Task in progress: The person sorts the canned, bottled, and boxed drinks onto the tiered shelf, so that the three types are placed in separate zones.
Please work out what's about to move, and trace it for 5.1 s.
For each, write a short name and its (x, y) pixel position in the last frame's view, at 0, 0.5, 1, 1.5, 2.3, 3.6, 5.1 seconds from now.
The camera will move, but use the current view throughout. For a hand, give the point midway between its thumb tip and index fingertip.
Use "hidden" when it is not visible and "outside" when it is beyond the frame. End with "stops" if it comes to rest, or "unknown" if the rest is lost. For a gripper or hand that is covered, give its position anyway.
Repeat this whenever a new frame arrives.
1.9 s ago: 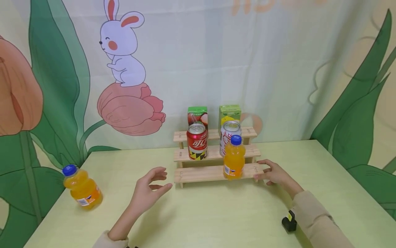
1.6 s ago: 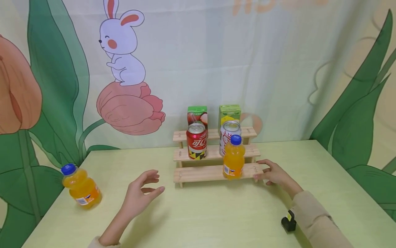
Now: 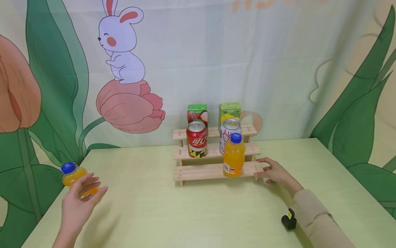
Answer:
orange juice bottle with blue cap: (80, 185) (80, 185) (80, 185) (80, 185) (81, 185) (87, 180) (123, 170)
left hand: (108, 177) (81, 175) (66, 176) (72, 175) (89, 173) (99, 170) (132, 162)

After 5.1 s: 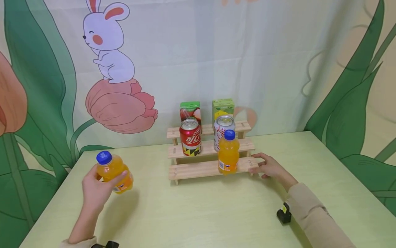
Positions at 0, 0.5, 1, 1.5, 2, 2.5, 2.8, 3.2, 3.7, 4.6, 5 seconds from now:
orange juice bottle with blue cap: (114, 172) (126, 171) (140, 170) (149, 168) (156, 165) (166, 161) (172, 160) (178, 159) (184, 159) (186, 158) (188, 158)
left hand: (126, 163) (136, 162) (149, 162) (158, 160) (164, 158) (174, 154) (180, 152) (185, 152) (190, 151) stops

